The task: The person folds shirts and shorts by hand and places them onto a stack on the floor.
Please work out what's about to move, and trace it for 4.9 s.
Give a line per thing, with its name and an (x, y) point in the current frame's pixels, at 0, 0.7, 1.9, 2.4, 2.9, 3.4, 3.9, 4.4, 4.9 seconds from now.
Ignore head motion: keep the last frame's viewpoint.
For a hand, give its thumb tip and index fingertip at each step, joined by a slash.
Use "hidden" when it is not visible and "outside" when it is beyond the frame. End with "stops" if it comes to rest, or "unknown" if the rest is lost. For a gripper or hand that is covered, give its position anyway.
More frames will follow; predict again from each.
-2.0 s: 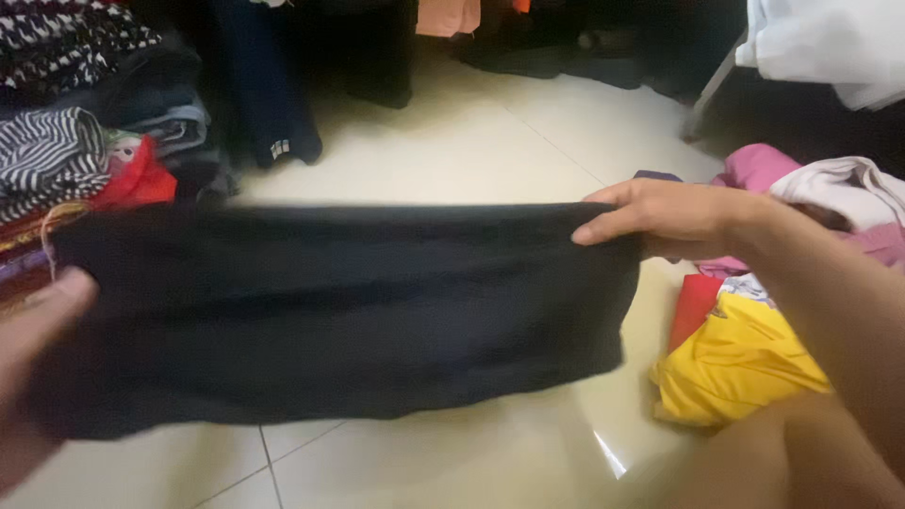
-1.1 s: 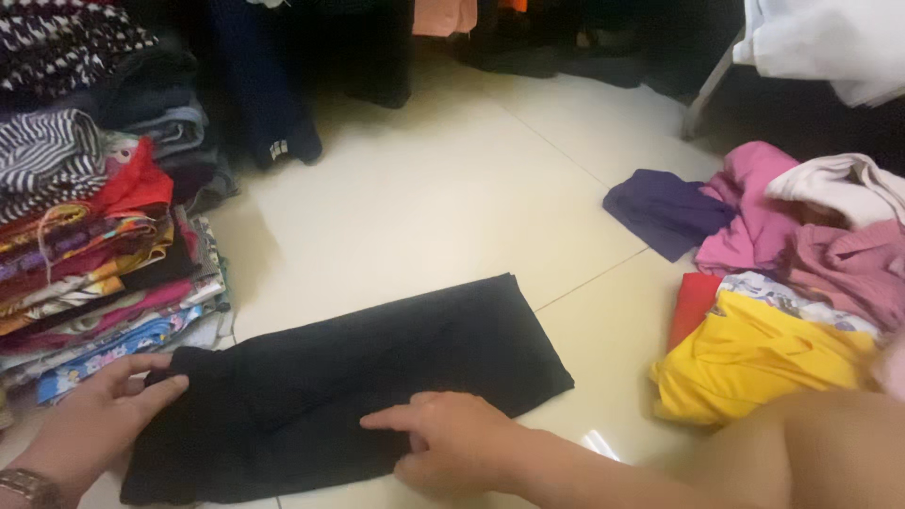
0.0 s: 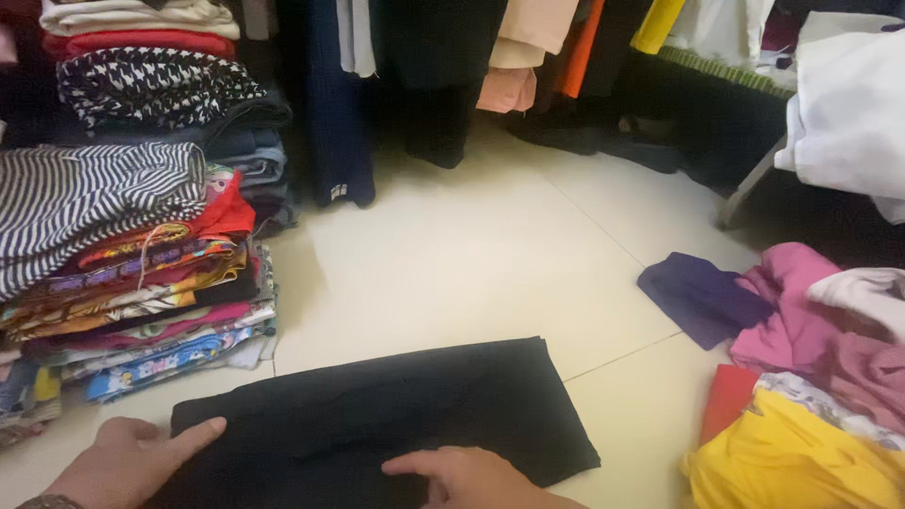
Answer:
black garment: (375, 428) (362, 425) (352, 434) (411, 431) (420, 430) (421, 423) (454, 421) (473, 435) (473, 431)
left hand: (201, 446)/(204, 419) (219, 413)/(208, 414) (221, 403)/(203, 329) (286, 432)/(286, 371) (307, 436)/(275, 418) (311, 455)/(315, 436) (454, 433)/(465, 398) (419, 433)/(395, 407) (450, 449)/(399, 380)
right hand: outside/(384, 469) (408, 505)/(381, 470) (337, 437)/(327, 420) (306, 421)/(329, 415) (382, 417)/(411, 371) (413, 404)/(395, 375) (442, 350)/(393, 384) (497, 411)/(480, 404) (517, 441)/(541, 384)

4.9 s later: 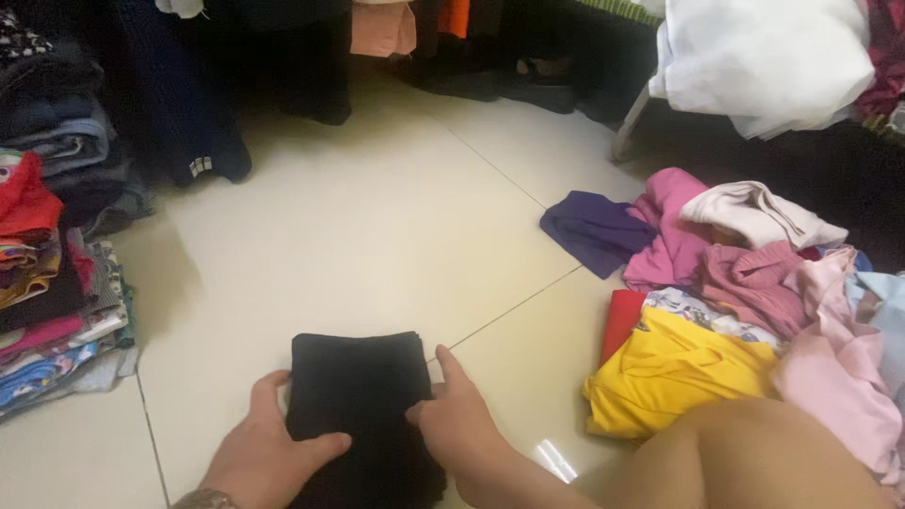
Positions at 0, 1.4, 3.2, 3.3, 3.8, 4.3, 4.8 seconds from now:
black garment: (362, 417) (339, 430) outside outside stops
left hand: (346, 438)/(284, 375) outside/(322, 507) outside unknown
right hand: (414, 415)/(439, 349) (323, 356)/(356, 361) outside (20, 182)/outside (464, 304)/(465, 279) (579, 303)/(585, 294) (648, 239)/(636, 224)

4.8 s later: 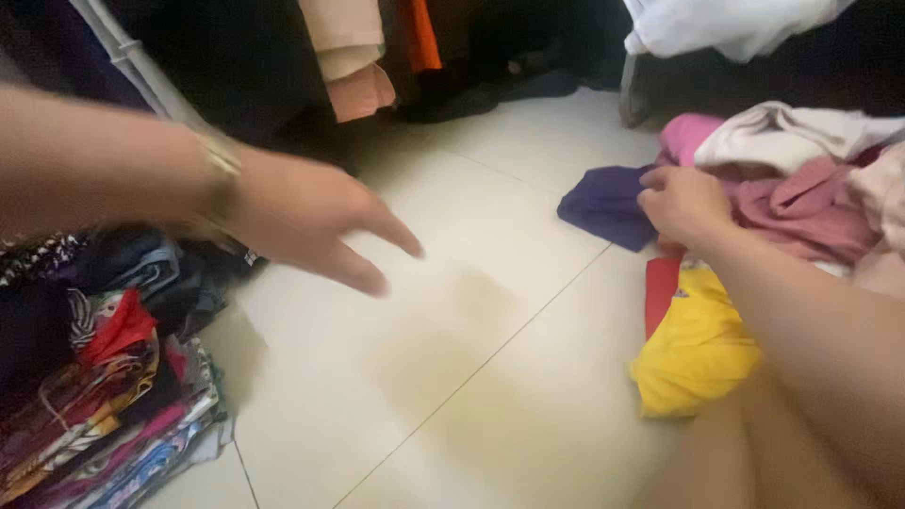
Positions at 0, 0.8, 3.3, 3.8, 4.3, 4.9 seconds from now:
purple shirt: (612, 205) (600, 194) (524, 373) (471, 380) (489, 367) (491, 498)
left hand: (382, 290)/(416, 257) (466, 444)/(467, 403) (467, 501)/(463, 482) (312, 419)/(307, 421) (289, 486)/(292, 457) outside
right hand: (652, 196)/(640, 183) (617, 175)/(614, 151) unknown

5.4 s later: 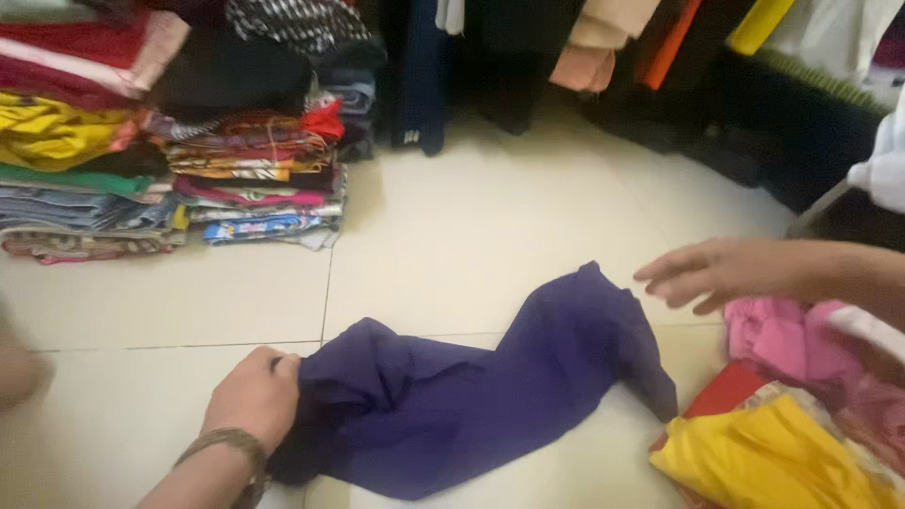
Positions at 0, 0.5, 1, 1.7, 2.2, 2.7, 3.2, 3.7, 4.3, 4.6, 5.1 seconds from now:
purple shirt: (474, 399) (531, 359) (526, 394) (459, 308) (505, 392) (586, 382) (626, 411) (478, 273) (525, 313) (477, 344) (453, 374)
left hand: (291, 360)/(291, 374) (418, 367)/(396, 319) (359, 376)/(384, 363) (273, 209)/(289, 208) (298, 330)/(312, 364) unknown
right hand: (660, 298)/(632, 289) (613, 338)/(604, 283) (749, 453)/(742, 445) (740, 300)/(696, 279) (656, 452)/(624, 433) (610, 451)/(578, 452) (754, 497)/(676, 448) (809, 286)/(758, 293) (788, 227)/(779, 225) (872, 206)/(857, 185) unknown

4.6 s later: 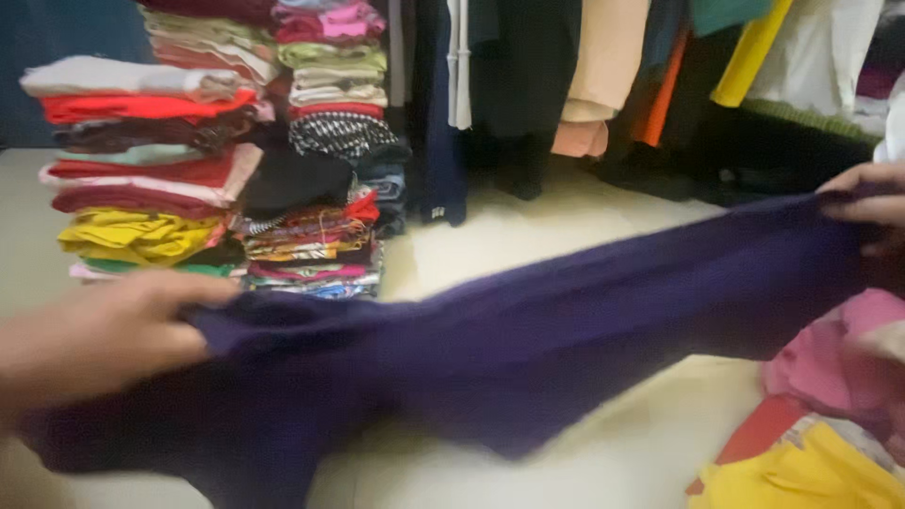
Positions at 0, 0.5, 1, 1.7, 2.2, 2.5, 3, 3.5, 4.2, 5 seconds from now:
purple shirt: (474, 361) (469, 400) (466, 425) (463, 392) (457, 400) (461, 413) (468, 394) (463, 409) (455, 405) (459, 414)

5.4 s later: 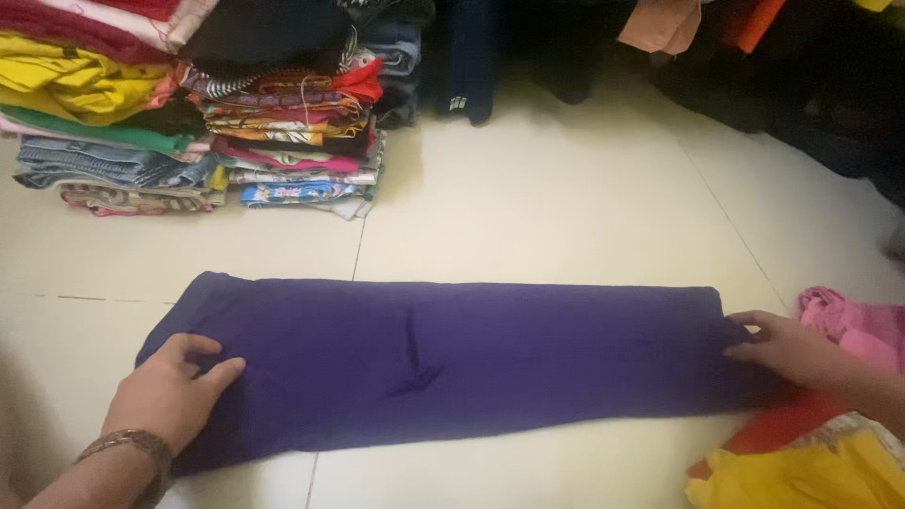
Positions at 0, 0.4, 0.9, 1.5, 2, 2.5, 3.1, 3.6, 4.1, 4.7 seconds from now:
purple shirt: (455, 361) (454, 359) (454, 360) (455, 359) (434, 363) (445, 358) (537, 353) (491, 354) (525, 345) (523, 355)
left hand: (241, 362)/(220, 355) (237, 369)/(243, 361) (247, 347)/(236, 346) (243, 344)/(138, 333) (207, 364)/(186, 368) (245, 300)/(263, 298) (398, 323)/(378, 299) (321, 340)/(302, 352) (496, 321)/(460, 304) (412, 350)/(381, 330)
right hand: (725, 352)/(729, 323) (725, 353)/(728, 322) (723, 353)/(728, 321) (689, 357)/(680, 315) (691, 348)/(674, 320) (689, 320)/(675, 299) (671, 331)/(653, 309) (629, 348)/(609, 331) (639, 344)/(619, 329) (542, 362)/(541, 366)

